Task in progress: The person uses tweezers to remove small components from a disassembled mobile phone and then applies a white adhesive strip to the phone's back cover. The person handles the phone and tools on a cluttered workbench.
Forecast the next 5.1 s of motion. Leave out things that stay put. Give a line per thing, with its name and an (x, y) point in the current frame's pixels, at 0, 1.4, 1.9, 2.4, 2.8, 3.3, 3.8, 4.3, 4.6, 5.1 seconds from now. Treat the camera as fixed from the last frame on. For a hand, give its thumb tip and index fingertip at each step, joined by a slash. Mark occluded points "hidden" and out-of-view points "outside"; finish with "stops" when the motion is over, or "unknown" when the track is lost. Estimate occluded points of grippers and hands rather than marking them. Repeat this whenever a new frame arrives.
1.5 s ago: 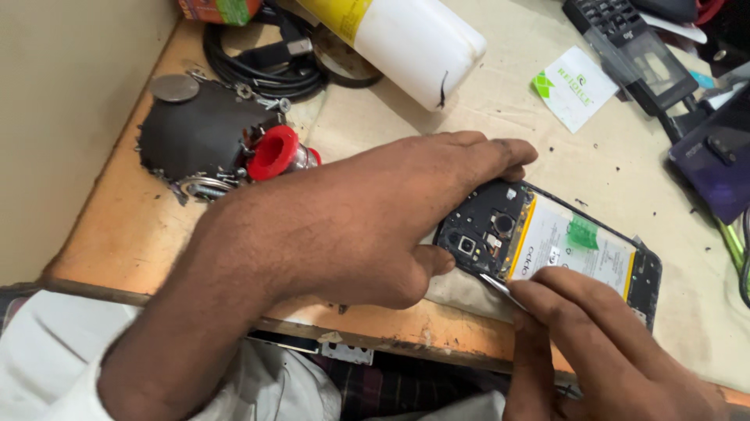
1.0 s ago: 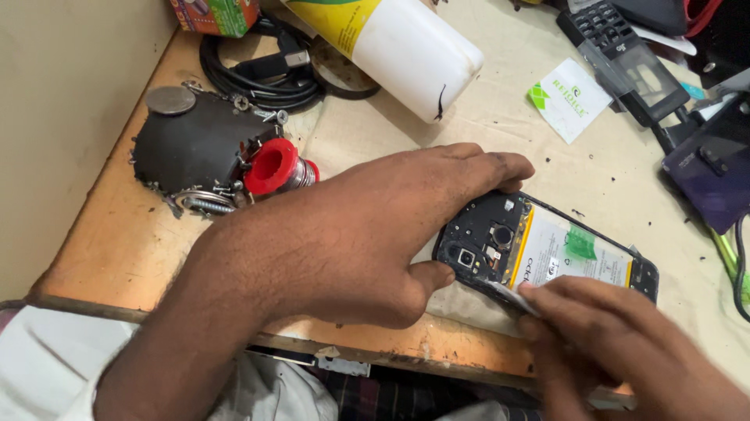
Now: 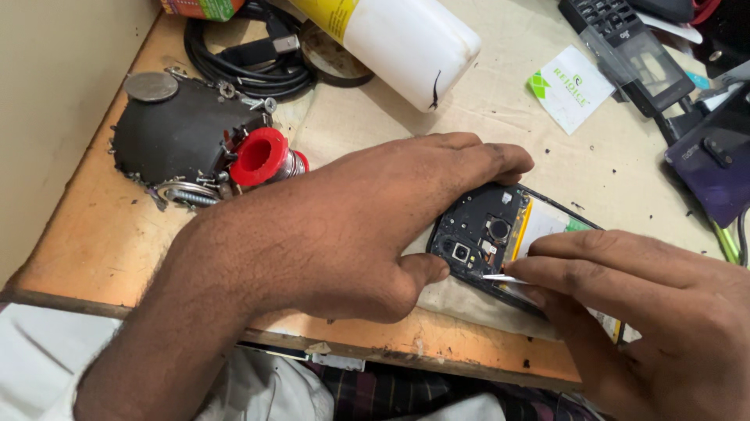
metal tweezers: (506, 278) (504, 276) (494, 285) (491, 286) (503, 289) (503, 292) (483, 283) (502, 289) (496, 291) (508, 297)
opened black smartphone with exposed battery: (539, 257) (545, 254) (555, 260) (549, 255) (549, 255) (546, 260) (544, 250) (547, 259) stops
left hand: (435, 273)/(522, 148) (436, 276)/(518, 157) (425, 274)/(526, 159) (424, 267)/(524, 156) (426, 268)/(514, 160) (439, 275)/(510, 156) (434, 279)/(505, 162) stops
right hand: (537, 293)/(522, 271) (528, 297)/(513, 267) (511, 312)/(518, 291) (505, 298)/(516, 277) (518, 315)/(524, 293) (510, 319)/(519, 303) (503, 310)/(503, 292) (536, 323)/(529, 302) (516, 321)/(517, 297) (520, 327)/(526, 308)

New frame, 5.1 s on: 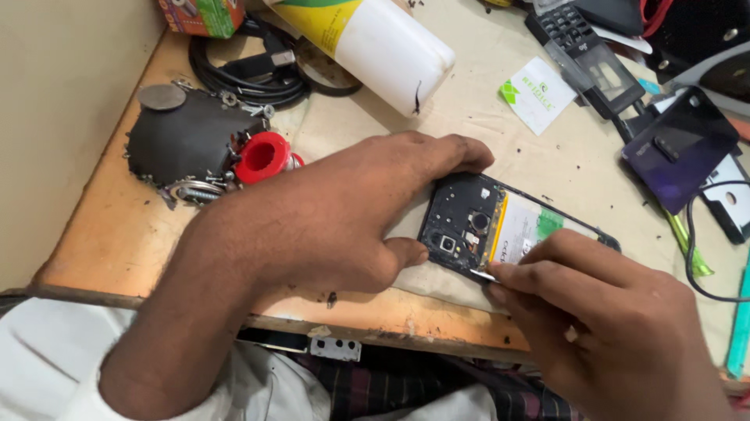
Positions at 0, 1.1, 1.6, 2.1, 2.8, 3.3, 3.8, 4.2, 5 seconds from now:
metal tweezers: (489, 277) (475, 277) (504, 295) (494, 293) (515, 303) (500, 302) (520, 306) (555, 310) (618, 340)
opened black smartphone with exposed battery: (519, 239) (520, 240) (523, 245) (522, 244) (520, 243) (520, 245) (521, 239) (533, 244) (536, 261)
left hand: (423, 259)/(483, 155) (423, 264)/(484, 160) (423, 267)/(482, 162) (423, 265)/(482, 161) (430, 267)/(481, 159) (429, 268)/(480, 172) (425, 269)/(467, 215) (467, 305)/(454, 277) (449, 319)/(455, 309)
right hand: (500, 303)/(505, 286) (492, 302)/(493, 284) (516, 329)/(520, 295) (499, 310)/(507, 280) (515, 315)/(520, 289) (495, 313)/(506, 289) (510, 308)/(522, 286) (542, 315)/(549, 289) (600, 341)/(605, 322)

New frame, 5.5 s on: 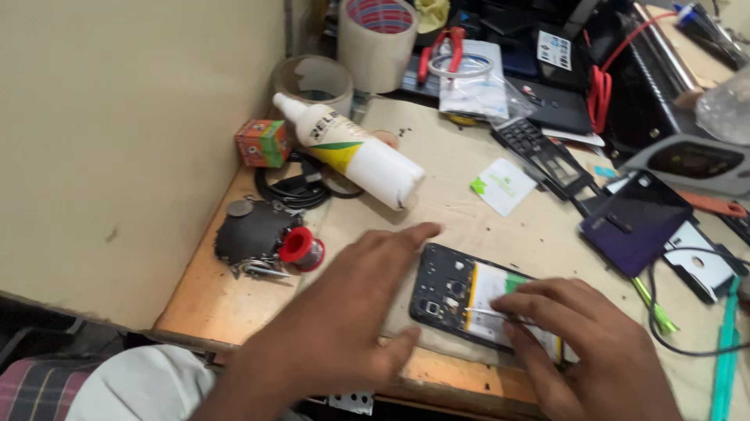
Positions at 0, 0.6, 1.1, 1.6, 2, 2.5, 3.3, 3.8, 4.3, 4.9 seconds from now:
metal tweezers: (502, 313) (465, 251) (476, 250) (459, 250) (461, 263) (445, 244) (621, 404) (583, 406) (586, 413) (571, 388)
opened black smartphone with exposed battery: (495, 304) (472, 291) (472, 287) (467, 289) (466, 291) (471, 293) (483, 313) (466, 324) (465, 323) (459, 321)
left hand: (420, 327)/(434, 214) (411, 322)/(400, 174) (410, 320)/(391, 174) (411, 321)/(395, 175) (411, 319)/(399, 177) (410, 321)/(404, 182) (570, 391)/(569, 302) (554, 375)/(541, 293) (555, 371)/(543, 286) (543, 370)/(537, 285)
right hand: (510, 333)/(503, 305) (472, 263)/(464, 244) (472, 261)/(466, 245) (467, 266)/(464, 248) (464, 277)/(459, 251) (469, 262)/(457, 242) (607, 404)/(620, 369) (576, 409)/(576, 384) (576, 413)/(575, 390) (566, 399)/(565, 392)

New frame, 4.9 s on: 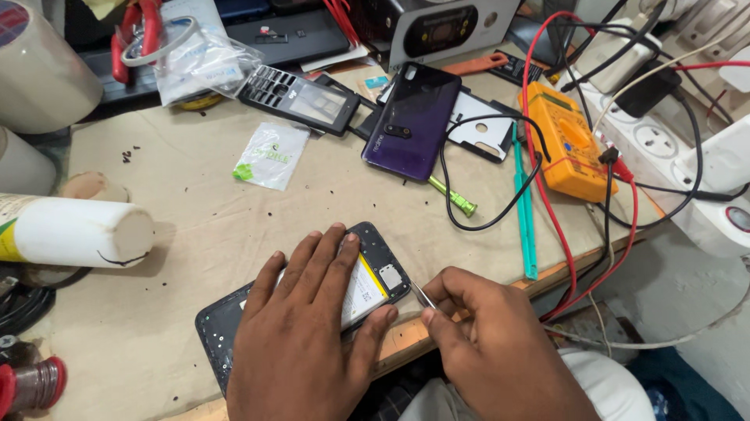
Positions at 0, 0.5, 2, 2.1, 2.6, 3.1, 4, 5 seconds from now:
metal tweezers: (428, 302) (423, 297) (467, 358) (442, 342) (438, 345) (436, 345) (461, 354) (451, 352)
opened black smartphone with exposed battery: (305, 309) (301, 307) (317, 312) stops
left hand: (385, 310)/(346, 235) (385, 307)/(343, 239) (380, 380)/(385, 274) (381, 382)/(391, 276) (391, 381)/(396, 277) (398, 387)/(397, 279) (388, 384)/(395, 286) (385, 388)/(392, 287)
right hand: (425, 315)/(427, 306) (421, 313)/(423, 311) (451, 364)/(454, 337) (449, 357)/(452, 334) (451, 354)/(448, 335) (445, 355)/(447, 339) (440, 363)/(437, 338) (457, 368)/(454, 351)

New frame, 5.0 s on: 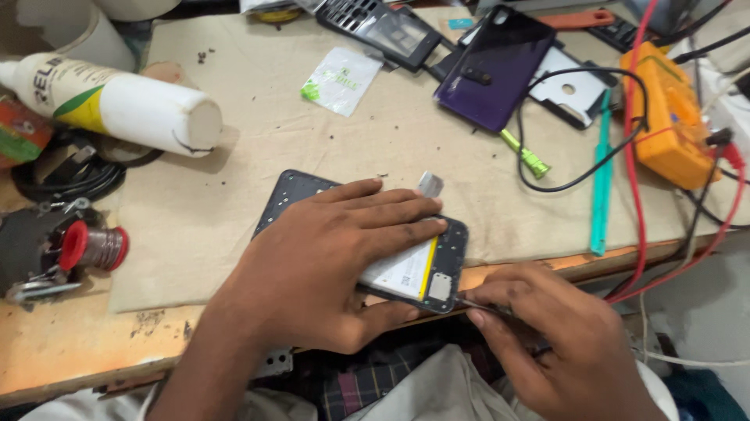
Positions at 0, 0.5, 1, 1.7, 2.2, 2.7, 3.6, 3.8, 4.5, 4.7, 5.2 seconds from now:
metal tweezers: (483, 308) (426, 318) (389, 325) (363, 322) (374, 326) (368, 331) (356, 339) (344, 363) (348, 372) (368, 326) (455, 301)
opened black smartphone with exposed battery: (360, 241) (293, 222) (301, 218) (301, 218) (301, 218) (301, 218) (301, 218) (301, 218) (301, 218) (301, 218) (296, 209)
small flat metal blade: (430, 185) (430, 185) (430, 185) (446, 201) (405, 255) (364, 311) (378, 311) (372, 313) (463, 146) (465, 140) (465, 140)
left hand: (412, 323)/(437, 227) (358, 300)/(359, 222) (407, 340)/(409, 307) (372, 337)/(389, 320) (373, 341)/(398, 342) (373, 329)/(393, 339) (371, 333)/(386, 333) (362, 337)/(377, 328) (363, 355)/(360, 347) (380, 327)/(380, 316) (358, 272)/(363, 168)
right hand: (486, 324)/(487, 308) (468, 350)/(460, 347) (403, 246)/(395, 203) (449, 222)/(460, 197) (428, 237)/(433, 218) (352, 334)/(350, 314) (369, 319)/(365, 311) (367, 334)/(359, 323) (452, 187)/(458, 155) (450, 266)/(454, 237) (465, 320)/(474, 275)

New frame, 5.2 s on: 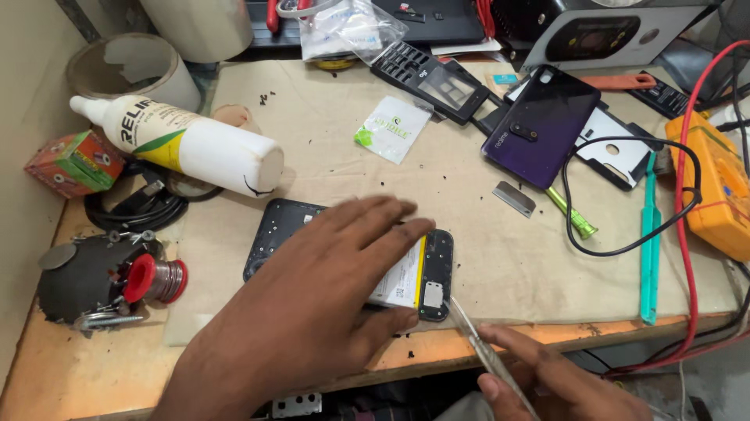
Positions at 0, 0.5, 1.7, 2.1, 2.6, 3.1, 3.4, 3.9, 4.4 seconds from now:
metal tweezers: (487, 354) (508, 351) (497, 346) (488, 299) (494, 337) (476, 352) (474, 351) (479, 370) (474, 353)
opened black smartphone with exposed battery: (349, 260) (348, 288) (337, 290) (339, 286) (330, 285) (347, 268) (351, 268) stops
left hand: (407, 328)/(420, 226) (427, 327)/(429, 257) (422, 326)/(429, 285) (419, 327)/(425, 275) (416, 334)/(410, 253) (392, 340)/(435, 250) (392, 342)/(438, 250) (385, 346)/(434, 260) (384, 347)/(432, 263)
right hand: (498, 375)/(508, 329) (510, 373)/(516, 338) (497, 367)/(500, 342) (485, 336)/(494, 307) (508, 363)/(509, 324) (499, 379)/(493, 346) (502, 372)/(495, 346) (519, 381)/(508, 371) (510, 392)/(485, 347)

